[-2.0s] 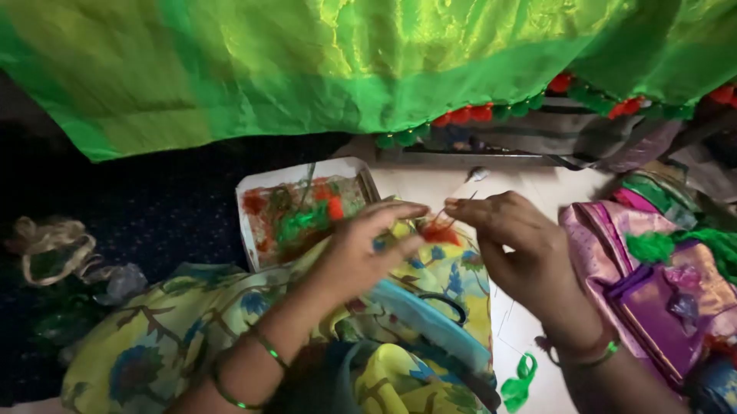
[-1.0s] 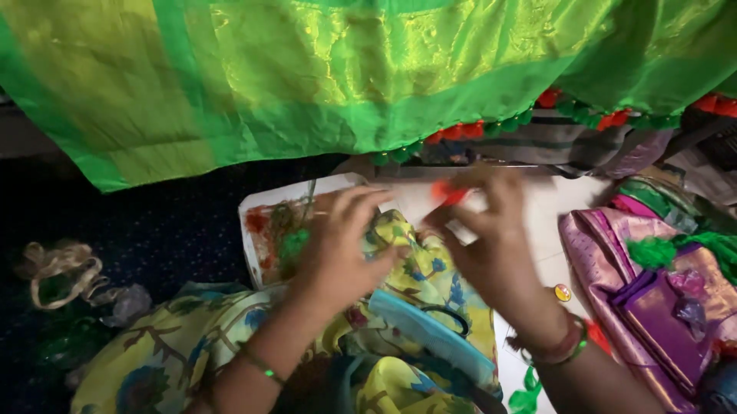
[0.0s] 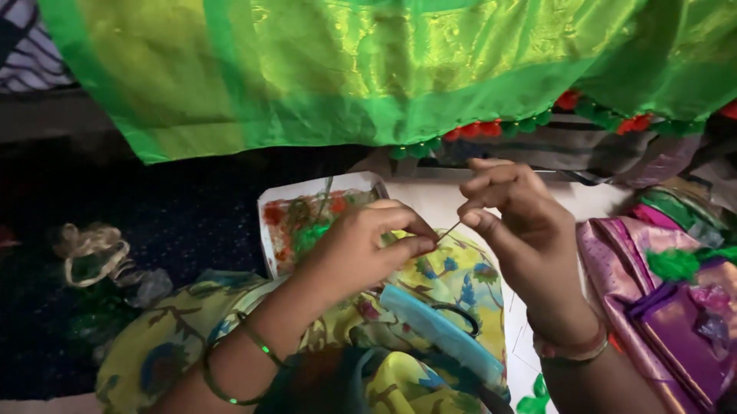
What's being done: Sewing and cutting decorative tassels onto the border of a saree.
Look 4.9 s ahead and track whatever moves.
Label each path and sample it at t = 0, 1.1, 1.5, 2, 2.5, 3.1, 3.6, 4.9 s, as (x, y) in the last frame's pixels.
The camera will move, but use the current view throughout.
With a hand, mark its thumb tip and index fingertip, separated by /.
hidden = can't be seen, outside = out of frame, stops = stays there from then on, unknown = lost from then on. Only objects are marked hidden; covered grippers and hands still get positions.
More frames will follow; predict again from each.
red silk thread bundle: hidden (442, 230) (510, 222) (464, 224) (418, 226) (468, 288) (457, 288) (437, 300)
long sewing needle: (451, 228) (482, 195) hidden hidden hidden hidden hidden hidden
light blue comb: (441, 331) (441, 331) (441, 331) (441, 331) (462, 341) (534, 307) (532, 287) (528, 275)
left hand: (429, 248)/(427, 238) (399, 263)/(405, 273) (343, 265)/(339, 246) (371, 246)/(371, 236) (551, 242)/(548, 234) (408, 268)/(414, 272) (400, 280)/(404, 288) (377, 301)/(380, 306)
right hand: (463, 218)/(465, 212) (580, 135)/(574, 133) (617, 145)/(614, 155) (433, 281)/(430, 272) (482, 366)/(483, 352) (534, 318)/(529, 313) (527, 308)/(535, 304) (523, 310)/(527, 313)

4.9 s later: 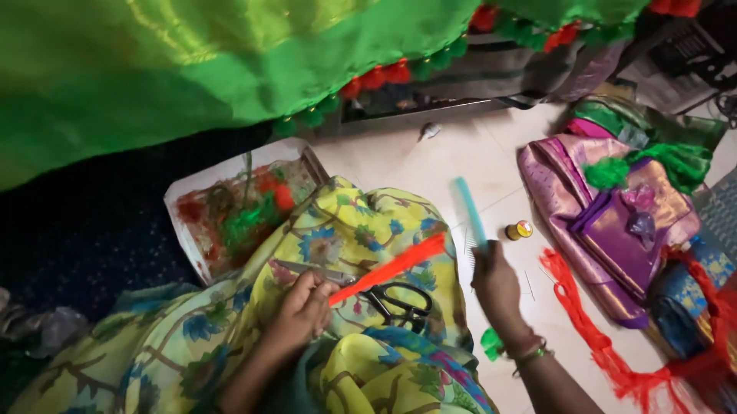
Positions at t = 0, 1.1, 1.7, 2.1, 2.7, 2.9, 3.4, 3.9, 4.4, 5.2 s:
red silk thread bundle: (389, 269) (387, 265) (372, 267) (378, 266) (298, 261) (303, 255) (321, 236) (452, 139) hidden hidden
light blue comb: (473, 221) (407, 251) (414, 233) (434, 224) (459, 203) (382, 301) (363, 294) stops
green and gold saree: (236, 48) (236, 48) (236, 48) (236, 48) (236, 48) (236, 48) (236, 48) (236, 48) (218, 30) (203, 30)
left hand: (327, 287)/(332, 291) (337, 289)/(342, 291) (319, 290)/(325, 293) (311, 287)/(319, 292) (205, 250)/(215, 251) (202, 254)/(206, 246) (331, 253)/(330, 245) (309, 202)/(286, 169) (308, 201)/(311, 191) (306, 211)/(306, 187)
right hand: (475, 256)/(480, 258) (447, 277)/(450, 262) (450, 264)/(454, 251) (447, 274)/(451, 250) (476, 242)/(472, 237) (427, 282)/(419, 265) (363, 206)/(348, 210) (535, 67)/(519, 56) (349, 200)/(343, 200) (352, 201)/(340, 198)

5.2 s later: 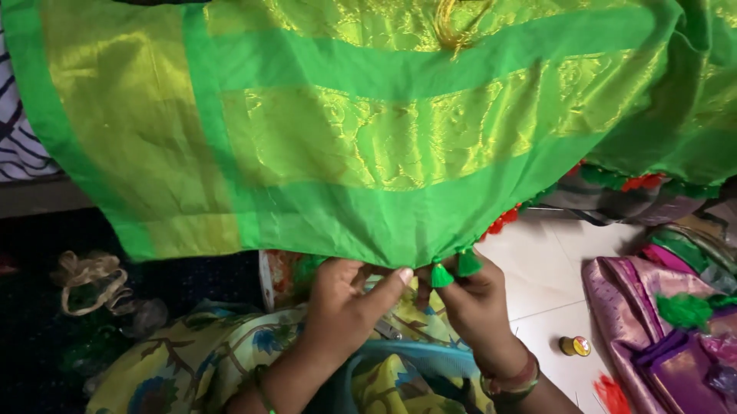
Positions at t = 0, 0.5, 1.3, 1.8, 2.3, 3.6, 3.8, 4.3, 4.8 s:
red silk thread bundle: hidden hidden (408, 258) (550, 134) hidden (397, 268) (380, 261) (362, 271) (376, 259)
light blue comb: (417, 354) (417, 354) (417, 354) (417, 354) (417, 354) (417, 354) (401, 365) (463, 267) (462, 296)
green and gold saree: (374, 129) (383, 122) (392, 119) (392, 120) (397, 119) (367, 163) (360, 171) (372, 134) (378, 110)
left hand: (405, 276)/(409, 256) (405, 255)/(410, 265) (405, 232)/(426, 249) (395, 225)/(415, 227) (401, 246)/(409, 229) (405, 237)/(403, 239) (399, 234)/(402, 230) (394, 226)/(397, 234) (389, 225)/(393, 227)
right hand: (436, 273)/(427, 268) (468, 259)/(473, 252) (458, 207)/(463, 206) unknown

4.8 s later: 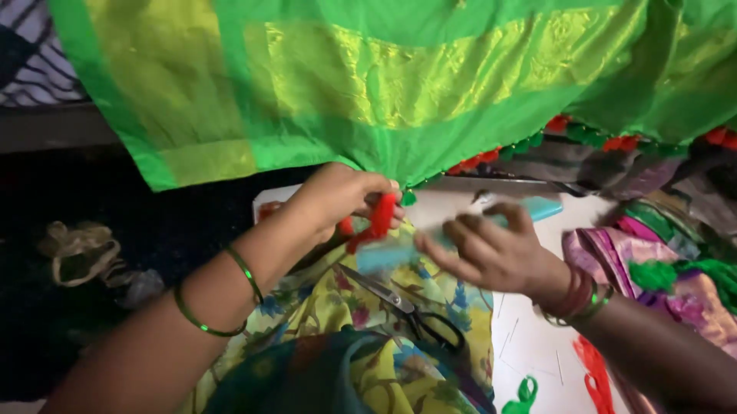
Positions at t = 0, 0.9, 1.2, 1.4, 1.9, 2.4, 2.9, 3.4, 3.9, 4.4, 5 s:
red silk thread bundle: (379, 219) (386, 206) (393, 215) (398, 222) (399, 217) (398, 215) (397, 213) (395, 214) (394, 214) (392, 231) (382, 209)
light blue comb: (461, 233) (418, 337) stops
green and gold saree: (386, 75) (382, 77) (408, 82) (404, 86) (400, 83) (399, 83) (389, 81) (394, 81) (396, 85) (403, 75) (415, 69)
thin gold thread strand: hidden hidden hidden hidden hidden hidden hidden hidden (425, 237) (417, 200) hidden
left hand: (391, 186)/(394, 190) (387, 220)/(396, 225) (396, 225)/(392, 222) (403, 204)/(408, 204) (405, 206)/(407, 213) (402, 207)/(403, 209) (388, 197)/(398, 203) (394, 203)/(402, 208) (389, 198)/(396, 203) (406, 210)/(406, 220) (383, 205)/(386, 195)
right hand: (447, 237)/(420, 227) (423, 235)/(416, 229) (404, 197)/(390, 197) (414, 213)/(397, 214) (483, 97)/(488, 103) (468, 105)/(473, 111) (466, 245)/(459, 244) (419, 239)/(407, 214) (439, 255)/(433, 228) (438, 194)/(428, 187) (373, 189)/(378, 182)

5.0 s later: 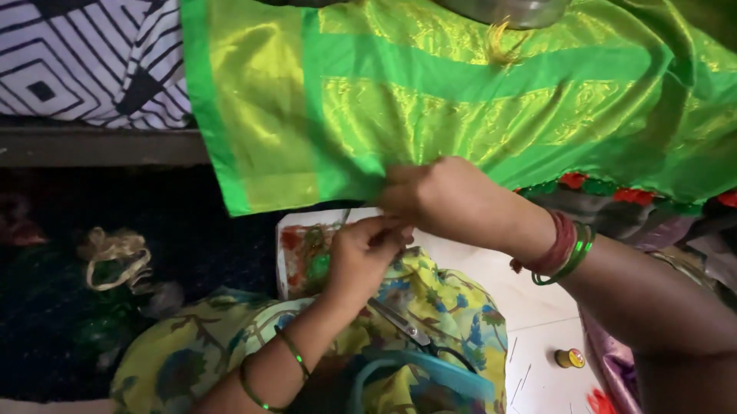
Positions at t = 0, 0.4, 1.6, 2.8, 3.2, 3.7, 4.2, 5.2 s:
red silk thread bundle: (403, 237) (394, 237) (397, 266) (404, 240) (405, 242) (405, 240) (400, 249) (428, 242)
green and gold saree: (443, 109) (438, 109) (433, 121) (435, 122) (427, 122) (428, 124) (435, 127) (436, 128)
thin gold thread strand: hidden hidden hidden (430, 230) (422, 228) (413, 229) (435, 242) (435, 251)
left hand: (404, 232)/(408, 223) (412, 229)/(407, 224) (415, 242)/(416, 242) (421, 239)/(417, 233) (409, 246)/(406, 237) (406, 237)/(400, 230) (431, 249)/(428, 245) (423, 254)/(425, 252)
right hand: (399, 218)/(403, 212) (415, 205)/(413, 198) (438, 232)/(436, 221) (436, 231)/(434, 235) (428, 232)/(425, 238) (426, 232)/(428, 238) (451, 256)/(442, 247) (445, 259)/(441, 244)

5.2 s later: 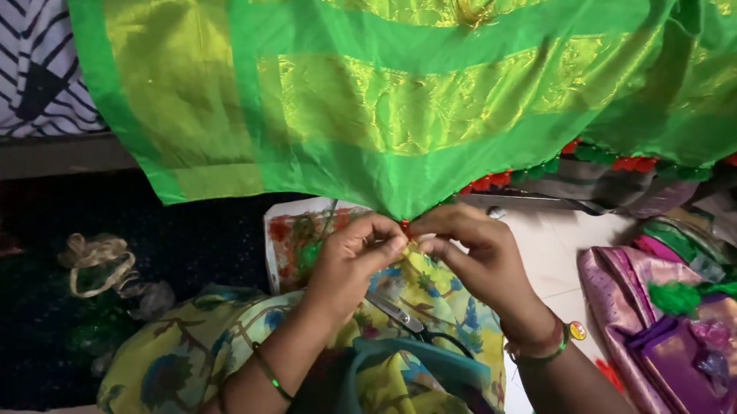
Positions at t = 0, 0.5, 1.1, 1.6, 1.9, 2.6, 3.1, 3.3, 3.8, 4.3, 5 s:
red silk thread bundle: (403, 229) (410, 231) (402, 224) (392, 235) (392, 235) (398, 226) (373, 230) (389, 238) (377, 239) (365, 241) (370, 259)
thin gold thread strand: (410, 238) (412, 232) (414, 225) (403, 220) (406, 220) (403, 216) hidden hidden hidden (417, 235) (399, 224)
left hand: (398, 242)/(401, 239) (412, 252)/(412, 244) (407, 230)/(393, 226) (379, 235)/(368, 216) (381, 226)/(386, 213) (381, 220)/(376, 223) (408, 225)/(404, 222) (391, 220)/(391, 217) (395, 227)/(387, 221) (407, 242)/(403, 236) (375, 235)/(371, 236)
right hand: (419, 246)/(414, 232) (430, 201)/(436, 195) (426, 234)/(425, 227) (427, 226)/(427, 219) (429, 225)/(428, 218) (441, 229)/(421, 218) (429, 210)/(421, 191) (408, 222)/(407, 186) (410, 224)/(405, 214) (429, 233)/(427, 230) (414, 244)/(412, 240)

